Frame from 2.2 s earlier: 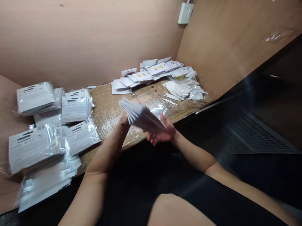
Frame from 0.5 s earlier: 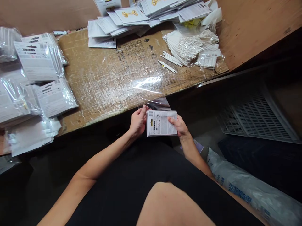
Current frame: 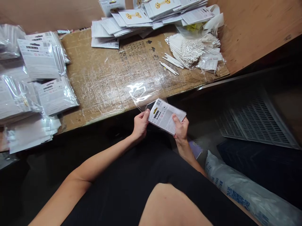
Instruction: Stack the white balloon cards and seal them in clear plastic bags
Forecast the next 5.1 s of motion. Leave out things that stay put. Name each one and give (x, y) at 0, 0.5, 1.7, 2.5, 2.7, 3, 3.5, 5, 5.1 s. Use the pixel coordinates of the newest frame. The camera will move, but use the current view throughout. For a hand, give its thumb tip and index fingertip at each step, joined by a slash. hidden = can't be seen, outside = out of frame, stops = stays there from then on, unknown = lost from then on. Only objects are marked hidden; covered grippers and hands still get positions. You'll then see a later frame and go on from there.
stack of white balloon cards: (166, 117) (165, 107) (158, 75) (130, 82) (131, 81) (131, 81) (133, 84) (138, 70) (139, 71)
clear plastic bag: (146, 95) (148, 69) (122, 20) (128, 63) (128, 70) (129, 75) (132, 82) (139, 76) (139, 77)
left hand: (150, 109)/(151, 115) (142, 95)/(147, 101) (122, 67)/(126, 61) (118, 86)/(115, 73) (119, 90)/(117, 85) (114, 84)/(111, 86) (121, 90)/(120, 90) (146, 78)/(148, 61) (146, 79)/(148, 62)
right hand: (174, 114)/(175, 112) (169, 112)/(174, 109) (154, 83)/(163, 75) (136, 85)/(138, 74) (135, 87)/(142, 83) (133, 86)/(141, 81) (136, 90)/(141, 90) (136, 97)/(134, 99) (135, 98)/(136, 101)

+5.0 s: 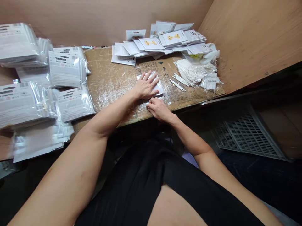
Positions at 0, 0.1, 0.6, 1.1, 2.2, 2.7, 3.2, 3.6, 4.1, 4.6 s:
stack of white balloon cards: (151, 85) (151, 85) (152, 85) (154, 102) (150, 102) (144, 102) (105, 74) (60, 43) stops
clear plastic bag: (152, 90) (152, 90) (153, 90) (153, 109) (150, 102) (144, 102) (105, 74) (60, 43) stops
stack of white balloon cards: (150, 45) (150, 45) (150, 45) (150, 45) (150, 45) (150, 45) (150, 45) (147, 44) (142, 71) (147, 75)
left hand: (160, 92)/(161, 79) (159, 93)/(161, 79) (159, 92)/(160, 79) (151, 105)/(158, 96) (143, 103)/(139, 108) (135, 101)/(134, 97) unknown
right hand: (150, 108)/(148, 109) (150, 109)/(149, 111) (149, 108)/(148, 109) (178, 136)/(179, 133) (163, 104)/(165, 104) (150, 96)/(146, 98) (144, 95)/(147, 100) (148, 57)/(147, 46) (152, 73)/(145, 69) (161, 68)/(156, 68)

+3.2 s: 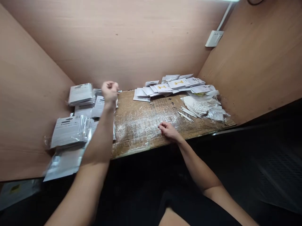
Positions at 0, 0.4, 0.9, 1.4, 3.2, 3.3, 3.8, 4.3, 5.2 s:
stack of white balloon cards: (128, 108) (105, 91) stops
clear plastic bag: (128, 108) (105, 91) stops
stack of white balloon cards: (160, 89) (160, 88) (155, 105) (159, 109) (138, 104) (145, 113) (156, 110) (177, 121) (168, 129)
right hand: (157, 125)/(159, 129) (160, 96)/(160, 89) (164, 106)/(158, 104) (170, 104)/(166, 104) (158, 128)/(168, 117) (159, 126)/(170, 114) (168, 107)/(164, 104) (177, 123)/(178, 120) (152, 101)/(152, 98)

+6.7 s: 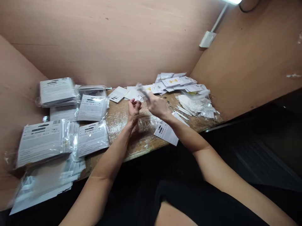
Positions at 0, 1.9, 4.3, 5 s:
stack of white balloon cards: (168, 131) (151, 107) (155, 105) (140, 104)
left hand: (139, 100)/(135, 100) (151, 111)/(145, 105) (155, 111)/(149, 108) (135, 102)/(135, 99)
right hand: (143, 104)/(141, 100) (152, 112)/(150, 106) (155, 112)/(156, 106) (187, 97)/(190, 98)

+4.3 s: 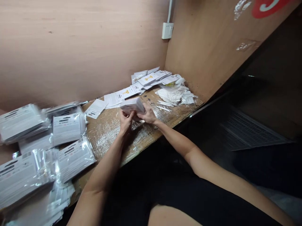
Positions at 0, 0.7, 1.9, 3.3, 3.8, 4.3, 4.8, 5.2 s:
stack of white balloon cards: (133, 107) (118, 111) (152, 130) (162, 148) (174, 170) (170, 166) (168, 161) (164, 163)
clear plastic bag: hidden hidden (146, 120) (147, 142) (153, 142) (156, 144) (153, 150) (154, 153)
left hand: (135, 112)/(130, 111) (113, 109)/(113, 107) (152, 134)/(150, 126) (149, 162)/(144, 159) (151, 149)/(150, 153) (156, 155)/(155, 154) (154, 158)/(155, 160) (148, 162)/(150, 161)
right hand: (136, 113)/(137, 107) (166, 90)/(169, 90) (158, 134)/(155, 123) (164, 147)/(160, 144) (180, 166)/(171, 162) (174, 166)/(168, 161) (171, 162)/(166, 150) (166, 163)/(164, 151)

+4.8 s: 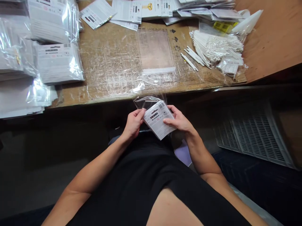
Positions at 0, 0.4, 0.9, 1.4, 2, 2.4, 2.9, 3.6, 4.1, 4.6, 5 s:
stack of white balloon cards: (160, 119) (155, 119) (136, 73) (131, 63) (137, 67) (134, 69) (135, 70) (139, 75) (142, 76) (139, 65) (136, 51)
clear plastic bag: (150, 100) (149, 104) outside (122, 8) (137, 54) (134, 61) (135, 70) (140, 81) (146, 86) (142, 75) (138, 58)
left hand: (147, 108)/(147, 113) (139, 109)/(141, 110) (104, 46)/(109, 61) (113, 56)/(110, 69) (131, 73)/(127, 63) (128, 72)/(121, 56) (129, 81)/(126, 77) (132, 68)/(122, 48) (151, 93)/(152, 75) (152, 83)/(150, 62) (145, 68)/(147, 51)
right hand: (163, 121)/(163, 109) (157, 120)/(161, 110) (138, 80)/(153, 69) (136, 70)/(146, 56) (148, 72)/(152, 71) (149, 73)/(150, 66) (147, 77)/(149, 79) (148, 85)/(154, 77) (150, 103)/(149, 107) (153, 93)/(151, 102) (141, 78)/(134, 79)

